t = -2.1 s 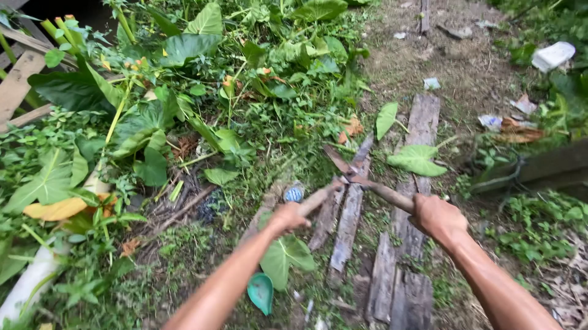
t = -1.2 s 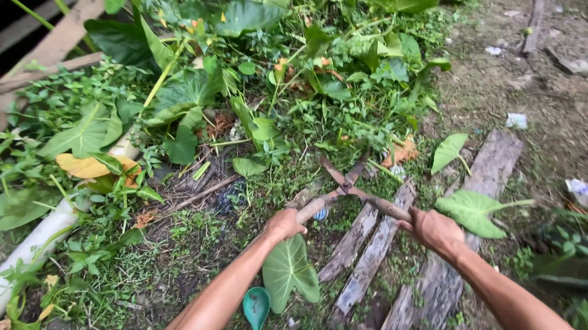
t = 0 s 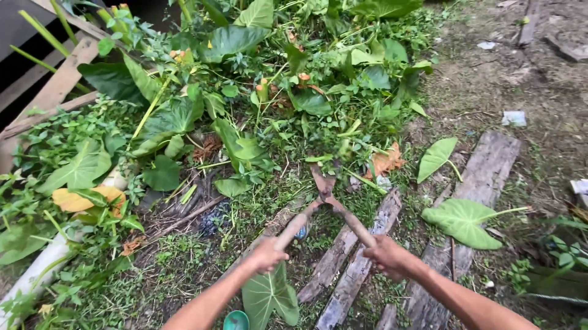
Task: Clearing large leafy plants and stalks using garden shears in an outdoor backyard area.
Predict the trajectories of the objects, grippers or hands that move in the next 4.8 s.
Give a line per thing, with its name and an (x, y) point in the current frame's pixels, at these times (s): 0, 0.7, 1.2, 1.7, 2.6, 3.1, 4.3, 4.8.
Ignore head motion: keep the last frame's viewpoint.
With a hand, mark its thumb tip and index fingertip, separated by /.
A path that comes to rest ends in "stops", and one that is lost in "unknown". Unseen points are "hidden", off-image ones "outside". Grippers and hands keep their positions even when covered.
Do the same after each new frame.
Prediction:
wooden-handled garden shears: (325, 196) (364, 189) (359, 182) (330, 193) (296, 193) (314, 174) (364, 171) (365, 168)
left hand: (286, 258)/(283, 250) (310, 228)/(307, 219) (317, 228)/(312, 220) (290, 240)/(285, 239) (245, 247)/(243, 239) (321, 230)/(313, 227) (314, 199)/(313, 196) (318, 200)/(317, 196)
right hand: (364, 254)/(365, 247) (415, 251)/(415, 245) (402, 237)/(400, 223) (388, 252)/(383, 238) (371, 234)/(367, 224) (352, 215)/(351, 204) (421, 220)/(419, 211) (413, 225)/(411, 215)

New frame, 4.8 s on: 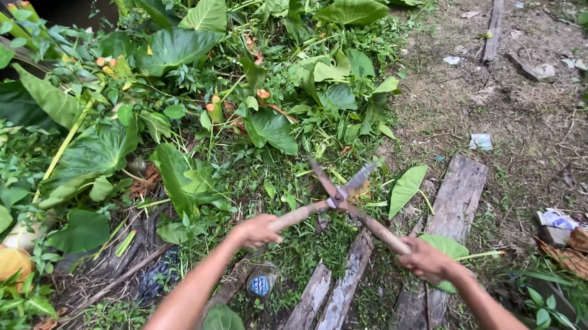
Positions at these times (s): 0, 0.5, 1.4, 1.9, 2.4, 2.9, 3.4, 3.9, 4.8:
wooden-handled garden shears: (337, 201) (340, 186) (305, 234) (224, 241) (227, 234) (282, 203) (302, 185) (342, 216) (315, 186)
left hand: (287, 243)/(286, 236) (292, 229)/(291, 223) (249, 320)/(244, 306) (230, 324)/(220, 321) (245, 301)/(237, 296) (253, 259)/(248, 254) (287, 245)/(279, 235) (274, 257)/(274, 247) (310, 243)/(303, 234)
right hand: (390, 265)/(388, 251) (391, 246)/(387, 237) (403, 241)/(388, 216) (302, 251)/(294, 248) (284, 264)/(281, 255) (338, 240)/(335, 229) (330, 245)/(335, 229) (430, 259)/(418, 240) (353, 233)/(357, 224)

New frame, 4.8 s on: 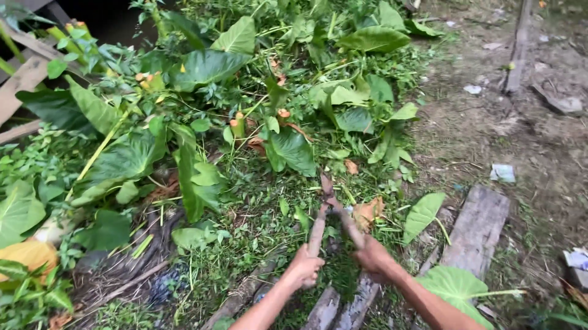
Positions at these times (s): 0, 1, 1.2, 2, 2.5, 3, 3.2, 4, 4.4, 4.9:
wooden-handled garden shears: (328, 199) (308, 219) (282, 202) (352, 176) (387, 186) (295, 196) (342, 195) (345, 197) (337, 185) (375, 176)
large dark green taro leaf: (292, 150) (292, 150) (292, 150) (316, 146) (309, 158) (314, 160) (347, 166) (399, 175) (394, 171) (403, 165)
left hand: (320, 256)/(313, 246) (244, 258)/(243, 250) (235, 257)/(231, 249) (323, 226)/(321, 219) (335, 232)/(333, 220) (273, 245)/(265, 236) (316, 242)/(307, 234) (297, 242)/(294, 229) (295, 224)/(291, 217) (347, 228)/(344, 211)
right hand: (364, 249)/(369, 240) (386, 247)/(379, 236) (352, 231)/(349, 221) (375, 241)/(379, 235) (438, 264)/(440, 247) (343, 236)/(342, 230) (384, 248)/(384, 240) (405, 257)/(405, 234) (380, 233)/(383, 219) (382, 238)/(392, 234)

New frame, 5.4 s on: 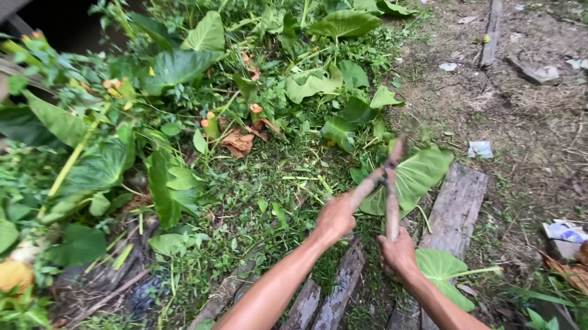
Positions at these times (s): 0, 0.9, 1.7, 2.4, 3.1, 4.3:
wooden-handled garden shears: (387, 170) (299, 183) (315, 182) (316, 159) (296, 183) (259, 156)
large dark green taro leaf: (411, 179) (390, 158) stops
left hand: (350, 213)/(355, 183) (256, 233)/(252, 220) (272, 229)/(270, 217) (277, 192)/(276, 186) (245, 225)/(242, 216) (229, 196)/(233, 192)
right hand: (379, 237)/(388, 234) (348, 231)/(351, 218) (379, 223)/(381, 204) (371, 197)/(369, 190) (367, 207)/(360, 197) (294, 187)/(300, 187)

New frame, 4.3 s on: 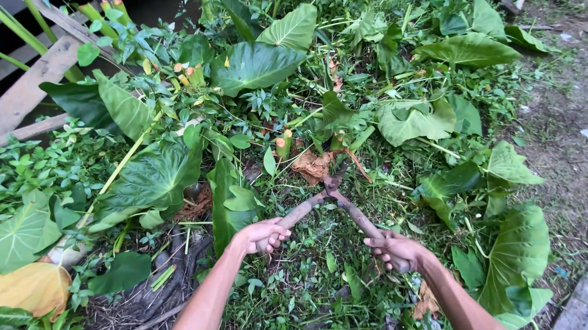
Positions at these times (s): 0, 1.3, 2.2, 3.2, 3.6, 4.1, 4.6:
wooden-handled garden shears: (331, 192) (333, 205) (277, 205) (277, 201) (275, 202) (276, 217) (182, 222)
crumpled dry brown leaf: (312, 166) (312, 166) (312, 166) (312, 166) (257, 172) (247, 187) (117, 206)
green stalk stump with orange cut tips: (284, 145) (284, 145) (284, 145) (284, 145) (282, 149) (315, 153) (315, 153)
left hand: (289, 234)/(291, 225) (321, 275)/(317, 266) (245, 266)/(239, 263) (262, 268)/(259, 265) (276, 268)/(270, 263) (244, 302)/(239, 289) (187, 318)/(178, 311)
right hand: (367, 242)/(372, 242) (352, 271)/(351, 263) (330, 246)/(330, 249) (309, 262)/(312, 254) (303, 257)/(304, 252) (348, 272)/(342, 254) (262, 267)/(258, 256)

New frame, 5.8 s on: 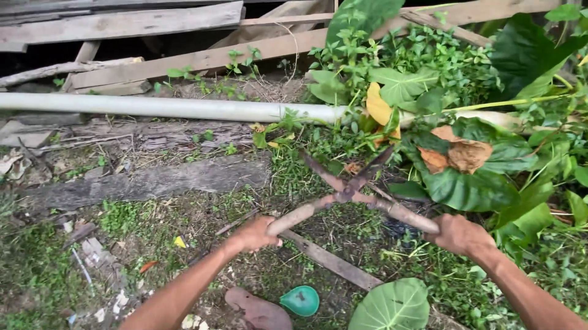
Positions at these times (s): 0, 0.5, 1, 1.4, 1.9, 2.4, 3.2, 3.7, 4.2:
wooden-handled garden shears: (346, 195) (316, 177) (318, 179) (320, 181) (328, 181) (342, 188) (369, 198) (368, 172) (360, 135)
left hand: (282, 241)/(278, 225) (298, 236)/(292, 236) (294, 233)/(283, 234) (316, 239)/(312, 235) (291, 230)/(285, 224) (303, 235)/(300, 230) (351, 253)/(344, 244) (328, 219)/(325, 210) (327, 189)/(317, 184)
right hand: (426, 237)/(434, 230) (352, 227)/(356, 228) (365, 221)/(379, 221) (351, 234)/(360, 236) (380, 228)/(386, 218) (392, 247)/(400, 233) (387, 258)/(392, 257) (412, 232)/(421, 223) (398, 184)/(409, 177)

